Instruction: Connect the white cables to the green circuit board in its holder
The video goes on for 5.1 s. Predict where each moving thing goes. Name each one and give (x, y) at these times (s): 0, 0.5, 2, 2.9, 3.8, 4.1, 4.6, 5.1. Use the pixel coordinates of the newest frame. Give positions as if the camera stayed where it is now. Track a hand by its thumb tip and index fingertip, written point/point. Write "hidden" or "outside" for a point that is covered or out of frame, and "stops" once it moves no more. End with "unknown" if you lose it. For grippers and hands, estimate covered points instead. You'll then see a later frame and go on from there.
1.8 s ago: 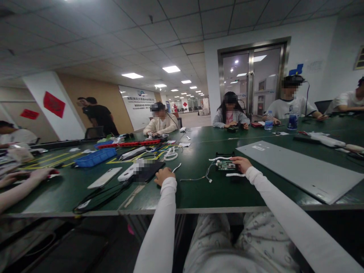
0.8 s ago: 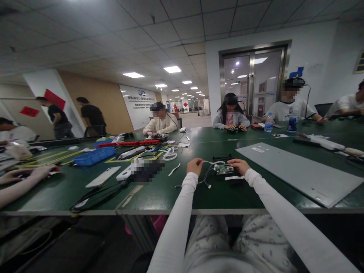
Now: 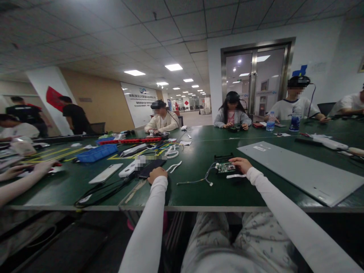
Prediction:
green circuit board in black holder: (226, 167) (226, 167) (226, 167) (226, 167) (226, 168) (226, 169) (226, 169) (218, 156)
large gray panel: (297, 170) (297, 170) (297, 170) (297, 170) (297, 170) (297, 170) (298, 169) (290, 169)
white flat cable: (235, 176) (235, 176) hidden (180, 165) stops
left hand: (164, 172)/(164, 173) (220, 171)/(222, 171) unknown
right hand: (232, 164)/(230, 161) (232, 164)/(230, 160) (231, 164)/(229, 161) (231, 164)/(229, 161) (242, 160)/(243, 156) (254, 163)/(257, 161) (253, 163)/(254, 162) (244, 166)/(247, 163)

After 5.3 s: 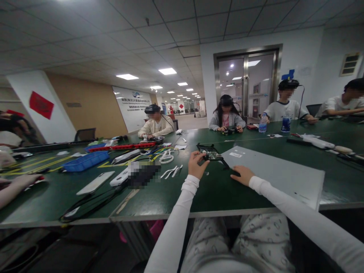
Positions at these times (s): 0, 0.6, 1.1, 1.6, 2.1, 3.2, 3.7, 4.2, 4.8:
green circuit board in black holder: (212, 156) (223, 165) (224, 175) stops
large gray panel: (273, 171) (236, 183) (232, 182) stops
white flat cable: (175, 171) (175, 171) (175, 171) (175, 171) (175, 171) (175, 171) (175, 171) (182, 169) (191, 165)
left hand: (209, 161)/(207, 155) (217, 168)/(215, 162) (216, 184)/(215, 175) (209, 191)/(204, 176) unknown
right hand: (232, 176)/(232, 171) (221, 214)/(211, 205) (224, 217)/(211, 210) (224, 176)/(220, 167) (222, 172)/(221, 166) (228, 168)/(227, 163) (227, 169)/(227, 164) (228, 169)/(227, 166) (228, 168)/(227, 163)

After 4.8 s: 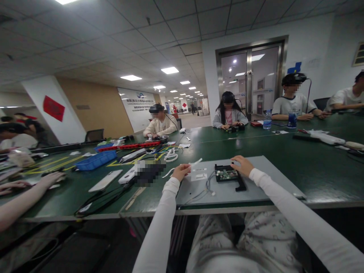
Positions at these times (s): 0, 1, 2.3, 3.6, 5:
white flat cable: (195, 163) (205, 171) (205, 179) (205, 180) (208, 179)
left hand: (192, 168)/(191, 167) (197, 174)/(197, 173) (201, 177)/(201, 176) (197, 175)/(199, 173) (176, 171)/(174, 171)
right hand: (232, 165)/(231, 161) (214, 168)/(213, 168) (214, 182)/(211, 181) (218, 184)/(216, 187) (250, 160)/(247, 163)

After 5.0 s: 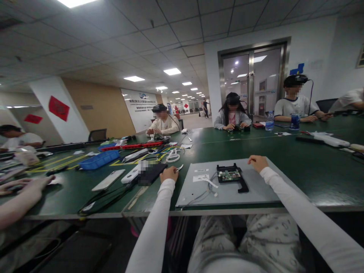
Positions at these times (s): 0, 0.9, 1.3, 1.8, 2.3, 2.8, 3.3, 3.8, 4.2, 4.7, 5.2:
white flat cable: (179, 168) (185, 164) (226, 162) (243, 174) (244, 175) (244, 180) stops
left hand: (177, 171)/(176, 171) (182, 168)/(183, 165) (222, 169)/(225, 164) (239, 179)/(242, 173) (235, 178)/(239, 173) (236, 181)/(239, 176) (235, 182)/(238, 177) (237, 183)/(239, 178) (237, 183)/(238, 179) (235, 174)/(237, 176) (234, 174)/(234, 177)
right hand: (252, 161)/(249, 163) (250, 162)/(247, 165) (244, 164)/(240, 161) (250, 170)/(251, 171) (250, 171)/(252, 172) (250, 176)/(252, 178) (249, 178)/(250, 179) (251, 180)/(249, 179) (253, 179)/(248, 177) (255, 174)/(251, 173) (254, 174)/(252, 173)

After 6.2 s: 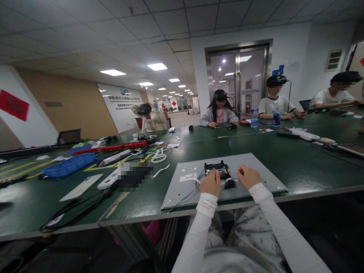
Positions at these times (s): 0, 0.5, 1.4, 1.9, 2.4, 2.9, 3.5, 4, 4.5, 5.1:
white flat cable: (229, 179) (229, 179) (229, 178) (229, 179) (229, 179) (220, 187) stops
white flat cable: (161, 170) (161, 170) (161, 170) (161, 170) (161, 170) (161, 170) (161, 170) (162, 170) (165, 170) (169, 161)
left hand: (218, 172)/(218, 176) (220, 173)/(220, 176) (223, 174)/(223, 177) (224, 175)/(225, 177) (226, 176)/(227, 176) (224, 175)/(223, 178) (215, 175)/(215, 173) (160, 175)/(157, 173) (159, 174)/(160, 172) (165, 166)/(166, 163)
right hand: (240, 172)/(239, 174) (239, 172)/(238, 174) (236, 174)/(235, 176) (235, 174)/(234, 176) (234, 175)/(233, 176) (236, 173)/(236, 176) (241, 173)/(240, 170) (242, 175)/(243, 167) (254, 170)/(257, 167) (248, 175)/(251, 169)

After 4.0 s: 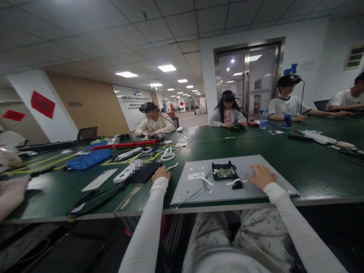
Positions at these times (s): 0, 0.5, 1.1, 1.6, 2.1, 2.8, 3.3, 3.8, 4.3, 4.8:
large gray panel: (232, 178) (232, 178) (225, 180) (219, 183) stops
white flat cable: (172, 167) (174, 167) (178, 158) (203, 156) (208, 160) (207, 167) stops
left hand: (170, 172)/(167, 169) (168, 171)/(169, 168) (174, 163)/(175, 161) (198, 160)/(199, 158) (205, 164)/(204, 162) (200, 170)/(201, 169) (201, 173)/(203, 172) stops
right hand: (251, 175)/(252, 168) (263, 171)/(266, 168) (256, 175)/(259, 170) (248, 180)/(248, 169) (215, 161)/(213, 159) (215, 170)/(214, 165) stops

